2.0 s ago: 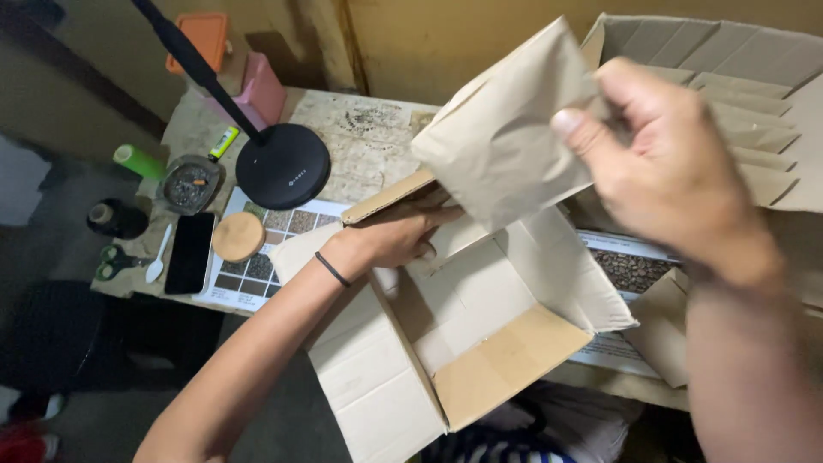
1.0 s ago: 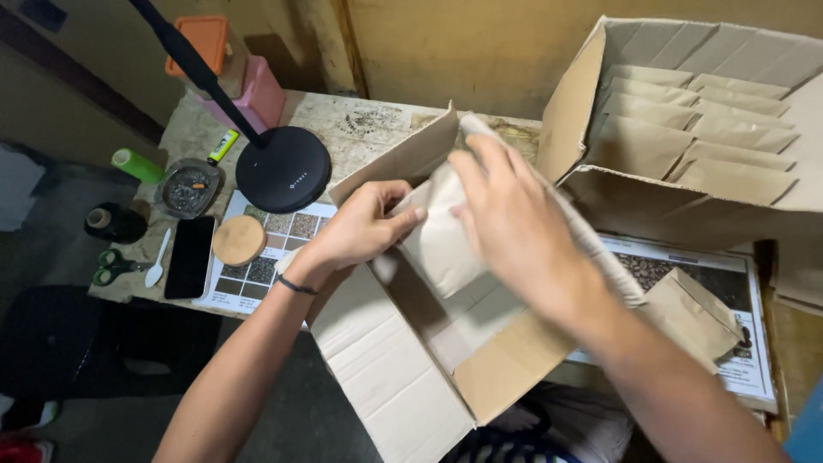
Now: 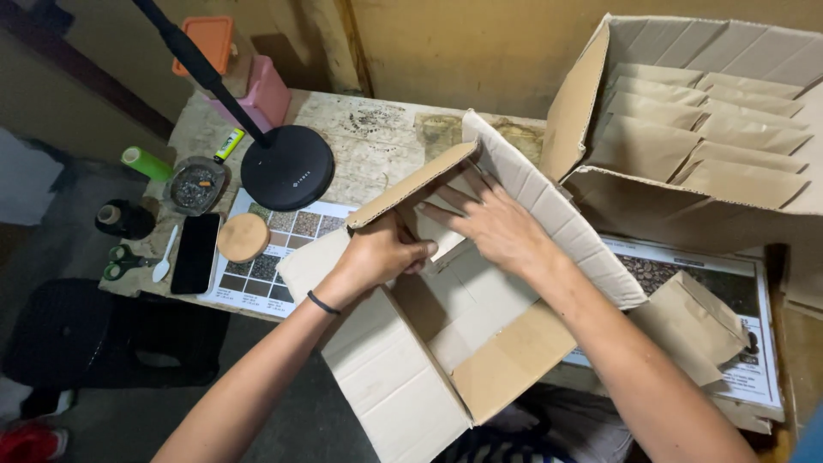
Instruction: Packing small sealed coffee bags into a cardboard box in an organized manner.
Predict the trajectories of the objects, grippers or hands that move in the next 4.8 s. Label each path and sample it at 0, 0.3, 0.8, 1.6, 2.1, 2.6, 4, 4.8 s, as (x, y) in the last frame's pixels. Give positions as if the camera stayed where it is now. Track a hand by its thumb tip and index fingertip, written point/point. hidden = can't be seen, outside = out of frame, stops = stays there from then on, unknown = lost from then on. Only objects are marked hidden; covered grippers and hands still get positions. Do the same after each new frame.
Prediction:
brown paper coffee bag: (646, 149) (646, 149) (646, 149) (646, 149) (638, 150) hidden (447, 202) (453, 200)
left hand: (438, 251)/(418, 250) (426, 243)/(402, 215) (426, 242)/(416, 202) (419, 241)/(408, 212) (413, 231)/(405, 207) (386, 192)/(403, 185) (422, 218)/(419, 213) (445, 229)/(434, 202)
right hand: (485, 236)/(456, 223) (456, 259)/(428, 219) (438, 239)/(417, 213) (670, 108)/(650, 97) (644, 148)/(644, 154) unknown

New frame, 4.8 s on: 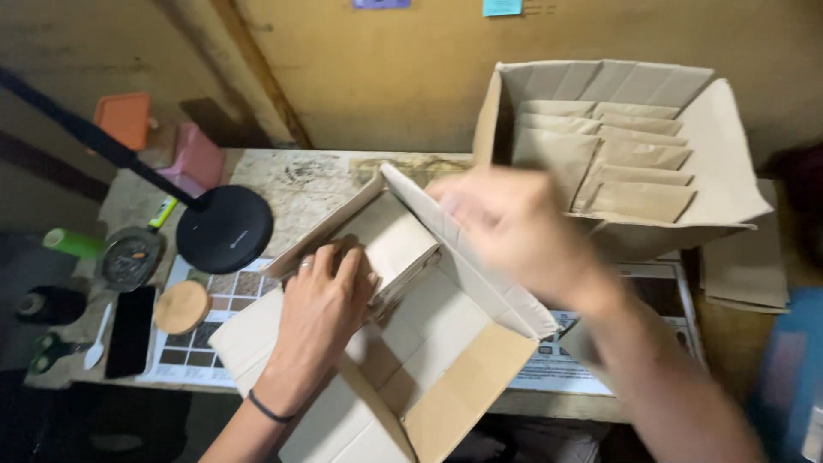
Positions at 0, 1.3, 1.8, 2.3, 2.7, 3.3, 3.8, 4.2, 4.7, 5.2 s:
brown paper coffee bag: (553, 161) (568, 96) (369, 258) (379, 230) (404, 215) (399, 251) (384, 265) (390, 260) (385, 241) (376, 245)
left hand: (372, 278)/(359, 253) (316, 273)/(328, 256) (330, 266)/(343, 255) (324, 246)/(344, 248) (291, 238)/(346, 236) (344, 285)/(349, 266) (359, 287)/(364, 246) (359, 271)/(356, 231) (339, 245)/(323, 243) (335, 254)/(305, 237)
right hand: (449, 203)/(427, 199) (602, 84)/(618, 76) (381, 236)/(379, 222) (409, 212)/(399, 204) (438, 203)/(431, 191) (400, 288)/(403, 261) (396, 246)/(397, 253) (405, 241)/(409, 247) (416, 235)/(426, 241) (351, 278)/(340, 235)

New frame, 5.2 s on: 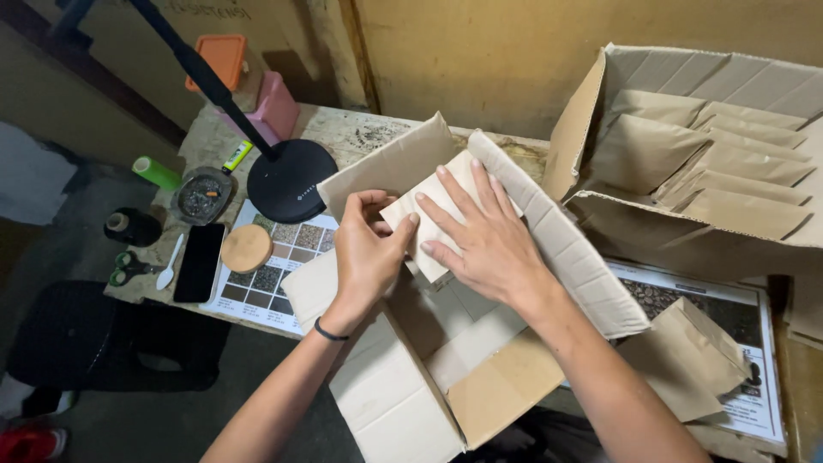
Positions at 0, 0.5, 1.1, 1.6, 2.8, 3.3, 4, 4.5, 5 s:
brown paper coffee bag: (646, 154) (646, 154) (646, 154) (646, 154) (486, 286) (432, 205) (446, 207) (446, 196) (452, 205)
left hand: (410, 217)/(381, 196) (417, 241)/(418, 221) (455, 259)/(441, 215) (465, 263)/(461, 222) (474, 284)/(468, 270) (418, 237)/(423, 232) (409, 227)/(398, 250) (452, 248)/(452, 215) (459, 256)/(465, 222)
right hand: (425, 243)/(421, 198) (427, 243)/(422, 199) (464, 233)/(448, 193) (687, 103)/(667, 93) (507, 256)/(481, 272) (454, 258)/(444, 205) (472, 248)/(447, 217) (473, 251)/(453, 215) (725, 153)/(697, 145)

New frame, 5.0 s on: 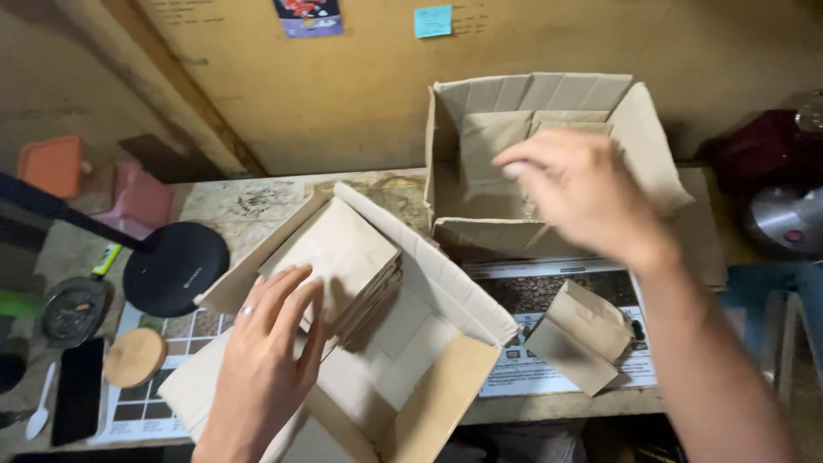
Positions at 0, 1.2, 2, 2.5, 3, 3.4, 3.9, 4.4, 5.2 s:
small open cardboard box: (354, 347) (354, 347) (354, 347) (354, 347) (354, 347) (354, 347) (354, 347) (354, 347) (329, 378)
brown paper coffee bag: (491, 152) hidden (383, 349) (383, 349) (383, 349) (383, 349) (383, 349) (382, 345) (397, 347)
left hand: (324, 318)/(320, 284) (294, 359)/(304, 325) (372, 416)/(366, 390) (400, 425)/(379, 419) (407, 422)/(382, 415) (406, 406)/(379, 426) (390, 418)/(384, 421) (393, 403)/(375, 411) (379, 389)/(360, 395)

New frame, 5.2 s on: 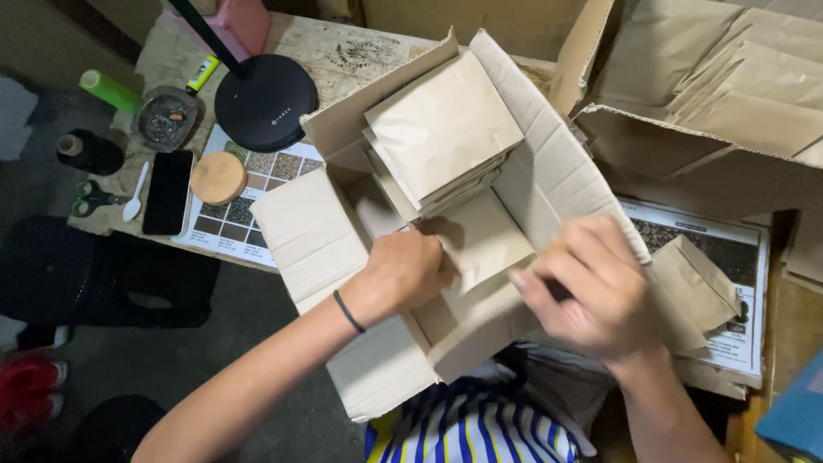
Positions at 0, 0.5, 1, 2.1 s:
small open cardboard box: (437, 238) (449, 247) stops
left hand: (449, 278)/(427, 278) (456, 312)/(472, 282) (464, 315)/(473, 302) (324, 277)/(307, 261)
right hand: (517, 274)/(534, 277) (609, 374)/(590, 362) (605, 369)/(591, 358) (601, 361)/(663, 287)

